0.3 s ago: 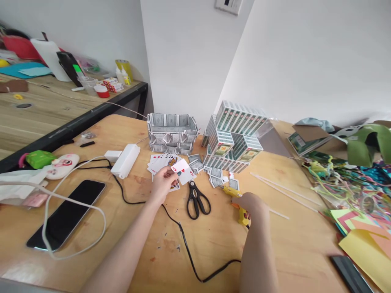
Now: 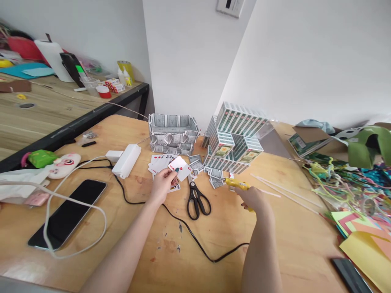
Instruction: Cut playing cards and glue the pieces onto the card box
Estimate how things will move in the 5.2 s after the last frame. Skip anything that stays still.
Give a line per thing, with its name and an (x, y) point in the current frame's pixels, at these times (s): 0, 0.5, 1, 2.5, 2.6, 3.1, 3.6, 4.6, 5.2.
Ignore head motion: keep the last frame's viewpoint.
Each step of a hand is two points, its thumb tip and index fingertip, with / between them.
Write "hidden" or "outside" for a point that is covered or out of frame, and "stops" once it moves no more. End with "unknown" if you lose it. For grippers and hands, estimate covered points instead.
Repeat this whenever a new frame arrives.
yellow hot glue gun: (241, 187) (239, 175) (226, 176) (214, 179) (214, 179) (214, 178) (214, 177) (219, 174) (232, 185)
left hand: (179, 172)/(176, 176) (181, 176)/(178, 173) (181, 175)/(179, 172) (186, 177)/(185, 184) (186, 177)/(185, 185) (187, 177)/(186, 186) (187, 177)/(185, 186) stops
right hand: (235, 189)/(240, 195) (233, 182)/(236, 185) (221, 182)/(219, 182) (212, 184)/(219, 188) (212, 184)/(218, 188) (213, 183)/(220, 188) (213, 184)/(219, 188) (219, 182)/(220, 184) (228, 189)/(229, 189)

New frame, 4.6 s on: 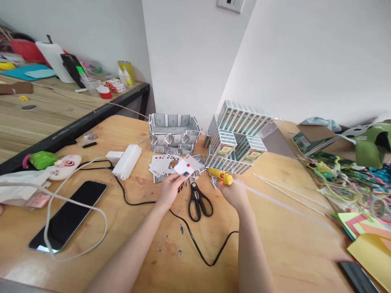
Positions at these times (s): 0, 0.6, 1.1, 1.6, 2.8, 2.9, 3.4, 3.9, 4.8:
cut playing card with red heart: (185, 168) (187, 170) (196, 175) (204, 190) (205, 177) (206, 177) (204, 177) (200, 180) (198, 182)
yellow hot glue gun: (221, 176) (234, 187) (236, 195) stops
small playing card cutout: hidden hidden (233, 176) (192, 184) (185, 172) (184, 173) (190, 180) stops
left hand: (187, 175)/(184, 186) (187, 176)/(185, 184) (191, 183)/(187, 191) (193, 188)/(194, 192) (184, 174)/(182, 176) (183, 173)/(181, 176) (191, 180)/(189, 174) (190, 182)/(189, 178) (191, 180)/(190, 177)
right hand: (221, 182)/(222, 185) (230, 190)/(231, 190) (235, 178)/(234, 183) (208, 183)/(203, 183) (211, 175)/(210, 175) (211, 175)/(210, 175) (210, 176)/(210, 175) (207, 179)/(208, 176) (205, 181)/(198, 178)

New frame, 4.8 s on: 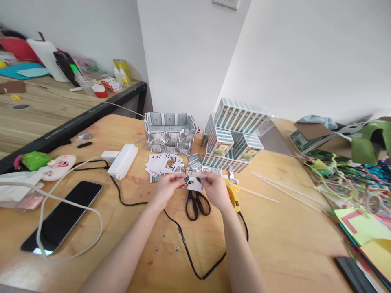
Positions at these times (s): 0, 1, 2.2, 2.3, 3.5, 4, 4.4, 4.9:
cut playing card with red heart: (195, 181) (194, 185) (196, 187) (196, 187) (197, 186) (197, 189) (198, 195) (194, 197)
left hand: (187, 179)/(186, 177) (187, 179)/(185, 176) (189, 180)/(189, 179) (189, 180)/(189, 179) (190, 179)/(189, 178) (190, 182)/(190, 188) (190, 184)/(190, 191) (189, 184)/(181, 193)
right hand: (202, 180)/(195, 177) (202, 183)/(195, 178) (194, 180)/(192, 178) (194, 180)/(192, 178) (196, 179)/(194, 179) (195, 182)/(194, 182) (196, 188)/(196, 187) (192, 190)/(193, 191)

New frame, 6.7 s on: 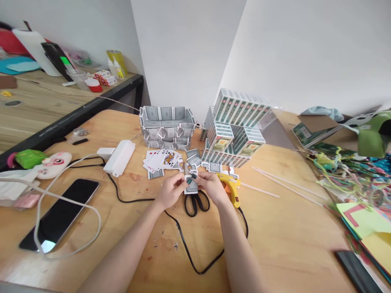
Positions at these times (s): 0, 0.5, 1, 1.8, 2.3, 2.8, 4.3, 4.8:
cut playing card with red heart: (191, 186) (189, 185) (189, 186) (184, 176) (184, 177) (186, 173) (188, 163) (193, 175)
yellow hot glue gun: (232, 188) (232, 188) (232, 188) (232, 188) (232, 188) (232, 188) (228, 181) (228, 180)
left hand: (190, 183)/(184, 189) (188, 178)/(187, 179) (189, 180)/(188, 183) (178, 171)/(178, 172) (180, 172)/(179, 169) (180, 175)/(185, 171) (177, 168)/(179, 164) (186, 178)/(188, 173)
right hand: (193, 176)/(192, 182) (190, 179)/(191, 181) (191, 183)/(196, 187) (187, 186)/(188, 168) (188, 187)/(187, 172) (194, 172)/(191, 172) (224, 185)/(234, 187) (221, 184)/(230, 193)

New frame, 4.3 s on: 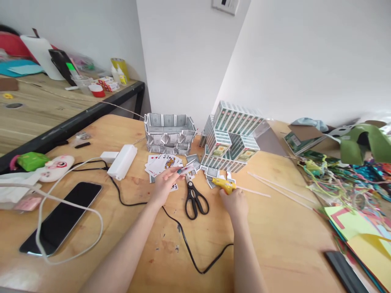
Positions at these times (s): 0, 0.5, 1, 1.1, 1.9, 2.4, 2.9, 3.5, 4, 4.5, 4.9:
cut playing card with red heart: (190, 168) (194, 179) (197, 180) (197, 179) (197, 183) (197, 185) (196, 185) (196, 184) (193, 185) (174, 168) (166, 163)
left hand: (179, 173)/(181, 169) (188, 181)/(190, 178) (190, 182)/(192, 179) (189, 180)/(191, 179) (186, 181)/(188, 178) (186, 182)/(188, 179) (185, 181)/(187, 179) (185, 181)/(187, 178) (184, 179)/(186, 177) (165, 167)/(164, 165) (158, 164)/(156, 162)
right hand: (223, 190)/(232, 191) (221, 188)/(228, 197) (219, 189)/(226, 193) (219, 189)/(226, 192) (219, 191)/(225, 192) (221, 194)/(222, 199) (223, 194)/(223, 199) (224, 194)/(223, 203) (224, 194)/(225, 201) (223, 194)/(234, 193) (203, 179)/(198, 178)

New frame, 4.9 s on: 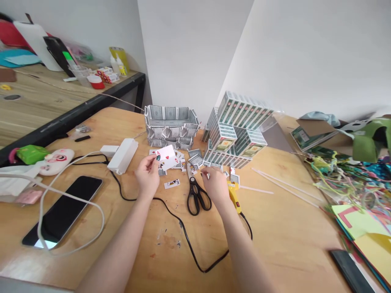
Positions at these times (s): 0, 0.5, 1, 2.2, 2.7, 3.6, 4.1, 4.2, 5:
cut playing card with red heart: (167, 158) (177, 164) (183, 169) (194, 182) (197, 184) (196, 196) (194, 199) (194, 200) (195, 191)
small playing card cutout: hidden (194, 165) (198, 176) (204, 183) (207, 184) hidden hidden hidden hidden
left hand: (159, 159)/(157, 156) (167, 163)/(167, 160) (174, 166)/(175, 164) (185, 176)/(188, 175) (191, 178)/(189, 178) (198, 190)/(198, 188) (199, 193)/(196, 193) (199, 193)/(195, 194) (198, 181)/(195, 182)
right hand: (206, 174)/(201, 174) (198, 166)/(195, 166) (204, 174)/(202, 170) (207, 182)/(206, 182) (210, 181)/(208, 181) (207, 187)/(201, 187) (206, 190)/(198, 190) (205, 190)/(197, 191) (204, 182)/(202, 182)

